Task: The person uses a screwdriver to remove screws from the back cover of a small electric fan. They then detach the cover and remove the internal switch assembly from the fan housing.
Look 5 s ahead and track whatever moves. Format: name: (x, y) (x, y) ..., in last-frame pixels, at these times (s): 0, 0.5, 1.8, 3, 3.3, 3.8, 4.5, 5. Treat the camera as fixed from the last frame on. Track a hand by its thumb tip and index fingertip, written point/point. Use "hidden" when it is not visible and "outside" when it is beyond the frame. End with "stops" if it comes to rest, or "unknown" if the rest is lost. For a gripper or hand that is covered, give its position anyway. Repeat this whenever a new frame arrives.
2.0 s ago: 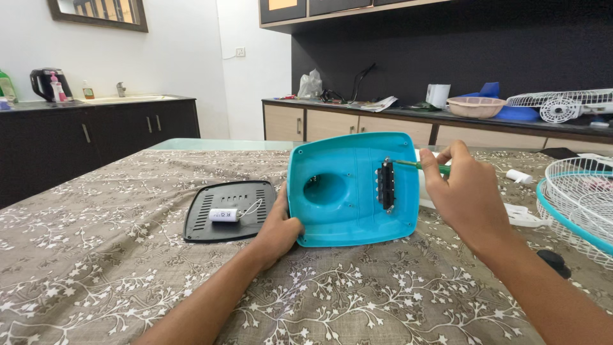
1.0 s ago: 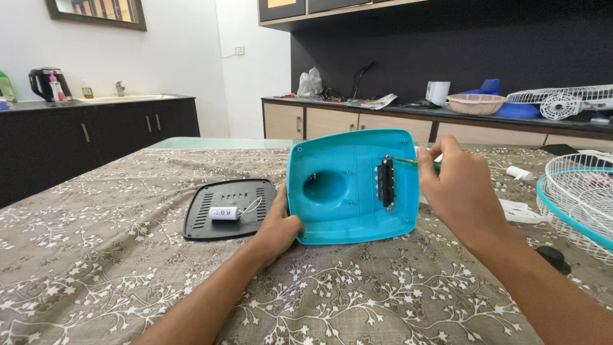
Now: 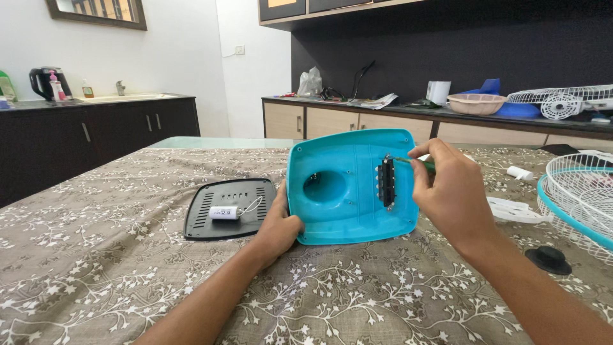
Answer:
green-handled screwdriver: (421, 164) (421, 169) (416, 168) (421, 165) (420, 169) (421, 164) (407, 151) (398, 157)
left hand: (299, 224)/(287, 175) (298, 225)/(287, 176) (298, 223)/(287, 175) (298, 224)/(287, 176) (298, 225)/(288, 175) (298, 225)/(289, 175) (299, 225)/(288, 175) (312, 210)/(298, 176)
right hand: (413, 163)/(415, 156) (418, 161)/(428, 169) (402, 166)/(410, 161) (414, 164)/(411, 154) (417, 176)/(413, 157) (402, 173)/(412, 173) (388, 159)/(393, 157) (390, 162)/(393, 154)

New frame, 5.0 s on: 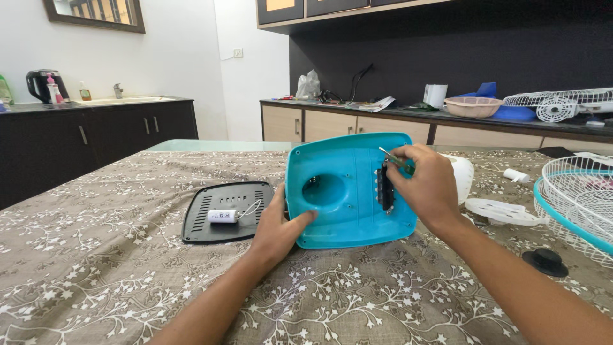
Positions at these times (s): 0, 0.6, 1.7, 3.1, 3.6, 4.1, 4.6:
green-handled screwdriver: (397, 161) (395, 174) (386, 188) (395, 181) (425, 194) (409, 226) (416, 225)
small metal screw: (387, 162) (379, 167) (316, 186) hidden hidden (249, 224) (249, 224)
left hand: (312, 214)/(298, 179) (290, 182)/(267, 170) (318, 192)/(313, 188) (237, 165)/(240, 172) (289, 179)/(288, 183) (307, 218)/(290, 182) (307, 211)/(296, 194)
right hand: (390, 166)/(393, 158) (379, 172)/(384, 163) (372, 189)/(374, 183) (384, 183)/(391, 175) (428, 198)/(431, 187) (423, 233)/(417, 228) (422, 236)/(417, 224)

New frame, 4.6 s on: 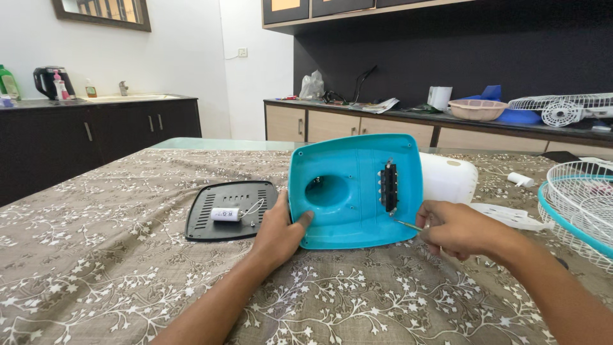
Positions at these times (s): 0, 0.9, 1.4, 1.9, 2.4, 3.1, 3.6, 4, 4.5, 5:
green-handled screwdriver: (420, 229) (415, 228) (414, 225) (403, 221) (409, 223) (418, 219) stops
left hand: (310, 213)/(299, 196) (313, 219)/(306, 211) (303, 232)/(309, 204) (302, 232)/(312, 207) (301, 232)/(311, 208) (301, 232)/(309, 211) stops
right hand: (425, 240)/(421, 228) (409, 231)/(415, 226) (407, 230)/(408, 219) (414, 238)/(407, 223) (416, 235)/(403, 219) (405, 218)/(415, 217) (410, 233)/(409, 220) (409, 222)/(411, 222) (413, 228)/(409, 214) (406, 226)/(410, 216)

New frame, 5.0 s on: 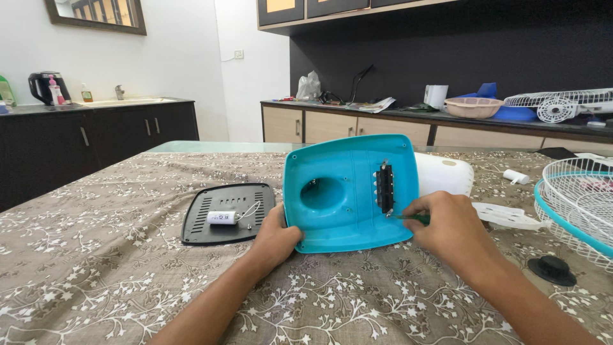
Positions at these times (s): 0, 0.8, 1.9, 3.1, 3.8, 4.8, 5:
green-handled screwdriver: (415, 218) (416, 216) (414, 218) (416, 218) (417, 228) (400, 205) (397, 205)
right hand: (404, 225)/(407, 215) (409, 224)/(403, 212) (409, 204)/(419, 215) (405, 225)/(404, 213) (434, 246)/(423, 243) (391, 220)/(396, 215) (394, 225)/(396, 216)

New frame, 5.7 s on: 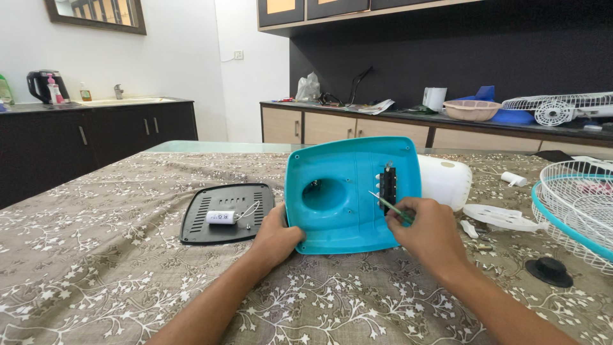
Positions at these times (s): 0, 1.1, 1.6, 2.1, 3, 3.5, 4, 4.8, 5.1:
green-handled screwdriver: (393, 208) (393, 212) (383, 201) (379, 201) (401, 186) (426, 194) (409, 199) (402, 202) (384, 215)
black switch assembly with white buttons: (388, 189) (388, 189) (388, 189) (388, 189) (390, 190) (389, 191) (389, 190) (381, 181) (359, 194)
small metal screw: (388, 217) (391, 217) (359, 219) (326, 186) (243, 224) (243, 224) (243, 225) hidden hidden
left hand: (302, 233)/(303, 213) (332, 213)/(313, 229) (353, 229)/(358, 208) (323, 197)/(322, 190) (240, 225)/(241, 220) (261, 173)/(261, 186) (317, 223)/(292, 185) (306, 190)/(275, 173) (325, 196)/(310, 162)
right hand: (392, 220)/(394, 215) (393, 221)/(388, 208) (361, 220)/(361, 212) (363, 208)/(359, 212) (393, 185)/(381, 202) (397, 202)/(414, 217) (380, 211)/(401, 206) (377, 205)/(388, 193) (361, 217)/(366, 195)

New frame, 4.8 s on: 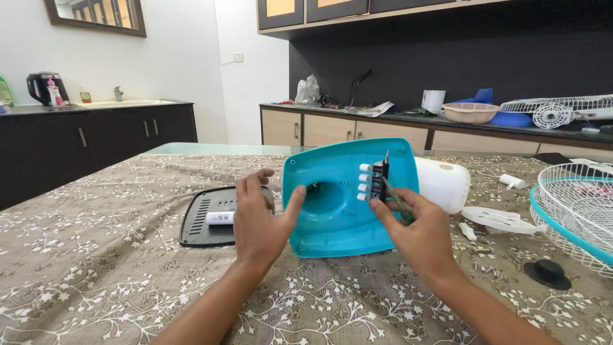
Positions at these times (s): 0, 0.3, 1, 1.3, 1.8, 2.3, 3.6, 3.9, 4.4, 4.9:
green-handled screwdriver: (398, 202) (380, 216) (376, 220) (376, 217) (377, 216) (380, 213) (355, 280) stops
black switch assembly with white buttons: (376, 182) (355, 195) (232, 155) (250, 197) (258, 203) (261, 208) hidden hidden hidden hidden
left hand: (302, 191)/(270, 174) (321, 198)/(306, 164) (226, 155)/(218, 145) (248, 185)/(240, 187) (267, 199)/(252, 201) (264, 211)/(257, 205) (289, 199)/(282, 192) (288, 198)/(281, 191) (285, 199)/(279, 189) (282, 195)/(277, 191)
right hand: (373, 206)/(384, 194) (357, 218)/(362, 196) (347, 223)/(353, 191) (348, 223)/(354, 192) (349, 223)/(355, 194) (369, 217)/(379, 211) (426, 212)/(426, 199) (420, 216)/(436, 197) (405, 215)/(410, 193) (400, 193)/(399, 180)

